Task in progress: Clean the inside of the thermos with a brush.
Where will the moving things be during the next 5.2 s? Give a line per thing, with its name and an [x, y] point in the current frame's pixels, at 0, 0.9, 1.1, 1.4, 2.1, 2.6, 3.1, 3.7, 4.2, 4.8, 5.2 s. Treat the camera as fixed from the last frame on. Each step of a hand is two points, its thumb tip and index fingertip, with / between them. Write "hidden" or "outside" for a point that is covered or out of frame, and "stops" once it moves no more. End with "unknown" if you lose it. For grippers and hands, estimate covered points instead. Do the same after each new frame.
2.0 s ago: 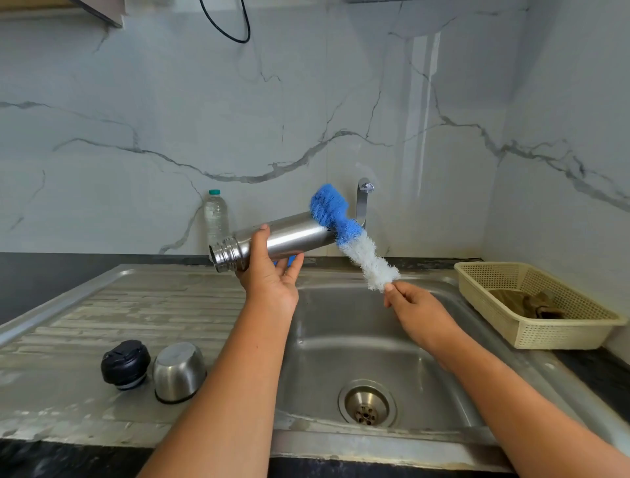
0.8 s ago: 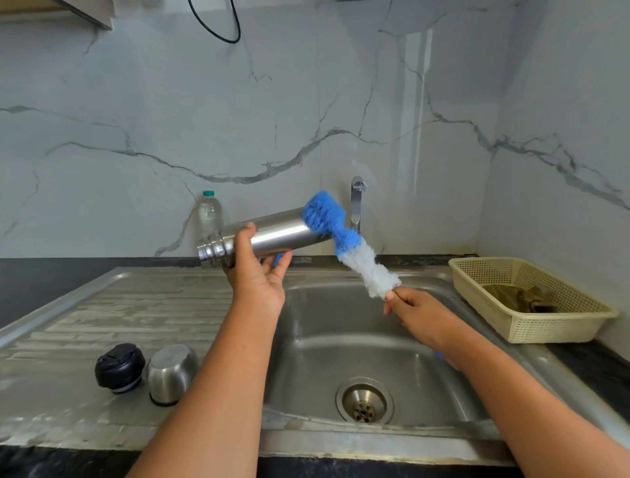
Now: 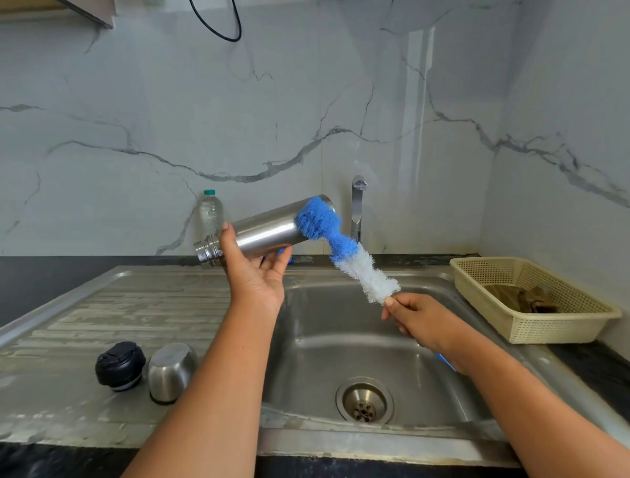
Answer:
stainless steel thermos: [267, 231] [291, 233] [274, 229] [280, 238] [287, 238] [301, 238] [294, 236] [296, 238] [290, 238] [307, 234] [305, 229]
blue and white bottle brush: [356, 262] [349, 251] [347, 261] [351, 261] [358, 261] [360, 251] [354, 255] [344, 260] [333, 268] [317, 267] [318, 268]
left hand: [236, 223]/[253, 231] [273, 220]/[274, 231] [237, 219]/[254, 228] [251, 223]/[258, 231] [251, 227]/[252, 240] [270, 228]/[269, 235] [257, 226]/[260, 234] [262, 231]/[266, 237] [256, 228]/[258, 234] [263, 229]/[269, 234] [253, 222]/[266, 229]
right hand: [386, 297]/[383, 320] [373, 288]/[367, 309] [378, 297]/[374, 318] [379, 296]/[375, 317] [386, 297]/[382, 318] [384, 288]/[378, 308] [381, 292]/[376, 312] [371, 296]/[365, 316] [362, 304]/[358, 326] [345, 304]/[342, 327] [349, 304]/[345, 326]

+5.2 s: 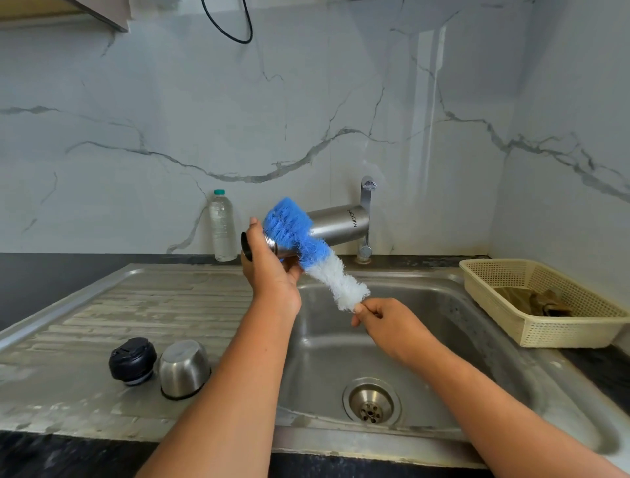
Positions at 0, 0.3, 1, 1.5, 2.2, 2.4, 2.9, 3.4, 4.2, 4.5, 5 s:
stainless steel thermos: [314, 229] [306, 235] [343, 250] [340, 247] [353, 263] [341, 258] [312, 237] [318, 239] [311, 239] [306, 236] [313, 233]
blue and white bottle brush: [326, 268] [348, 259] [364, 238] [386, 221] [408, 214] [400, 215] [386, 231] [333, 269] [332, 268] [332, 276] [342, 270]
left hand: [262, 222]/[275, 229] [268, 217]/[274, 230] [272, 213]/[304, 228] [299, 218]/[307, 228] [304, 235]/[312, 250] [283, 239]/[297, 248] [258, 250]/[275, 250] [266, 247]/[279, 251] [263, 241]/[273, 245] [255, 245]/[266, 246] [260, 244]/[273, 243]
right hand: [357, 304]/[353, 326] [377, 295]/[373, 317] [395, 275]/[383, 286] [404, 267]/[391, 281] [419, 261]/[402, 277] [417, 259]/[401, 274] [406, 274]/[393, 290] [365, 299]/[359, 317] [359, 298]/[354, 322] [356, 308]/[354, 335] [360, 306]/[364, 336]

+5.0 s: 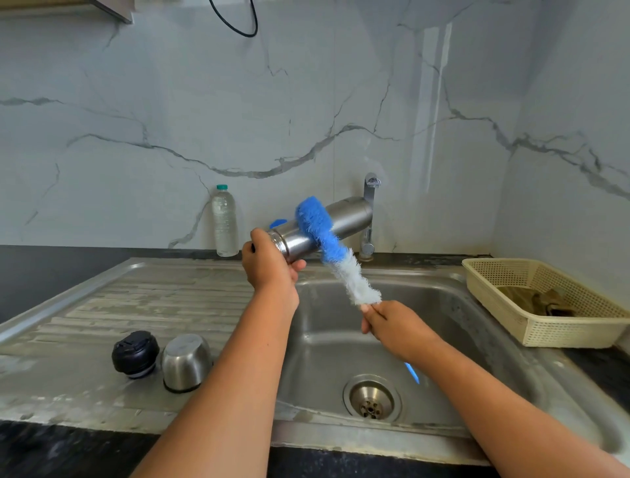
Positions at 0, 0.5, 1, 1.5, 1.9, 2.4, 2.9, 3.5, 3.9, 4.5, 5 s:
stainless steel thermos: [317, 229] [316, 229] [332, 227] [312, 221] [312, 224] [333, 231] [319, 225] [325, 229] [315, 229] [337, 232] [329, 223]
blue and white bottle brush: [345, 267] [358, 280] [358, 263] [367, 263] [382, 259] [397, 251] [392, 261] [402, 257] [403, 259] [359, 276] [351, 290]
left hand: [263, 240]/[277, 239] [266, 245]/[281, 244] [279, 243]/[293, 244] [263, 243]/[278, 244] [262, 242]/[276, 244] [283, 239]/[296, 242] [270, 238]/[287, 242] [273, 240]/[287, 245] [266, 239]/[281, 244] [282, 242]/[295, 248] [274, 245]/[286, 252]
right hand: [362, 303]/[366, 333] [377, 313]/[391, 339] [374, 299]/[386, 326] [393, 292]/[400, 316] [405, 291]/[410, 314] [402, 289]/[404, 320] [402, 299]/[406, 329] [412, 294]/[419, 323] [415, 296]/[427, 326] [376, 311]/[394, 338] [373, 320]/[395, 342]

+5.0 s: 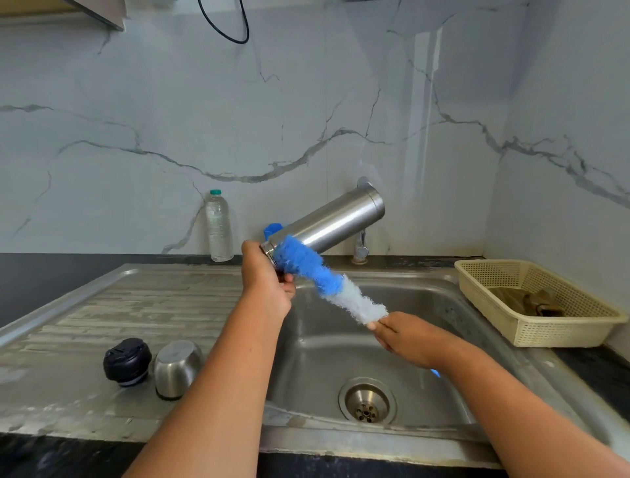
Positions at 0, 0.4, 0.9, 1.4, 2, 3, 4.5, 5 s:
stainless steel thermos: [321, 228] [318, 221] [318, 215] [321, 224] [332, 227] [327, 242] [343, 270] [312, 242]
blue and white bottle brush: [345, 294] [355, 295] [362, 282] [375, 274] [392, 259] [414, 238] [410, 234] [361, 259]
left hand: [267, 250]/[279, 257] [270, 256]/[283, 256] [270, 255]/[290, 250] [269, 253]/[290, 253] [277, 252]/[299, 251] [269, 253]/[283, 256] [287, 240]/[297, 255] [264, 241]/[269, 244]
right hand: [366, 323]/[388, 345] [377, 322]/[396, 342] [379, 312]/[394, 336] [390, 306]/[404, 333] [400, 296]/[412, 322] [413, 277]/[406, 299] [407, 274]/[424, 298] [387, 275]/[387, 306]

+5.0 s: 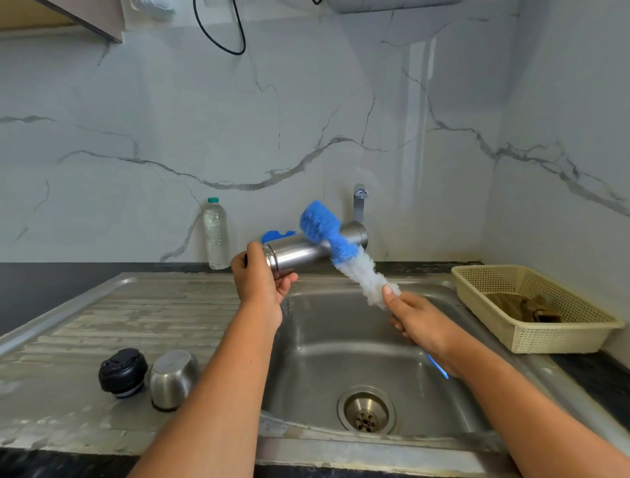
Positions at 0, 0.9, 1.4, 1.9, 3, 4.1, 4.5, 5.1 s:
stainless steel thermos: [309, 249] [300, 238] [306, 244] [315, 245] [315, 243] [307, 245] [341, 268] [350, 278]
blue and white bottle brush: [357, 266] [337, 289] [349, 280] [356, 271] [388, 261] [401, 262] [425, 247] [439, 268]
left hand: [261, 249]/[266, 252] [249, 259]/[261, 257] [257, 256]/[268, 255] [264, 253]/[273, 251] [263, 253]/[271, 251] [251, 256]/[262, 259] [280, 254]/[294, 266] [294, 254]/[306, 273]
right hand: [384, 282]/[384, 313] [361, 309]/[363, 325] [369, 303]/[370, 316] [373, 296]/[372, 313] [402, 286]/[398, 290] [419, 282]/[411, 292] [408, 283]/[413, 277] [413, 278]/[422, 287]

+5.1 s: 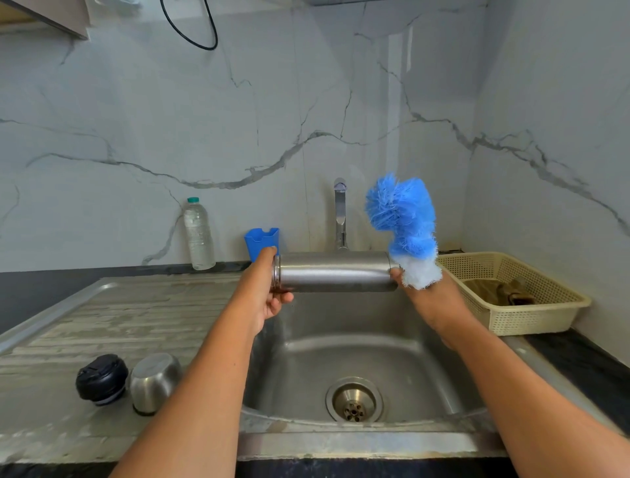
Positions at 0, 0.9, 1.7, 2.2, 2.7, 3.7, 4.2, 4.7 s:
stainless steel thermos: [331, 272] [291, 257] [292, 250] [301, 245] [294, 242] [302, 239] [293, 235] [305, 235]
blue and white bottle brush: [416, 258] [331, 274] [319, 290] [326, 279] [342, 283] [367, 263] [377, 266] [385, 260]
left hand: [274, 251]/[288, 269] [242, 255]/[252, 258] [242, 256]/[252, 258] [246, 255]/[258, 256] [239, 254]/[252, 253] [248, 248]/[259, 248] [241, 249]/[252, 249] [247, 248]/[258, 247]
right hand: [392, 269]/[401, 277] [357, 286]/[361, 312] [332, 316]/[333, 327] [336, 306]/[335, 318] [357, 307]/[353, 318] [375, 287]/[369, 301] [386, 289]/[380, 304] [390, 284]/[383, 300]

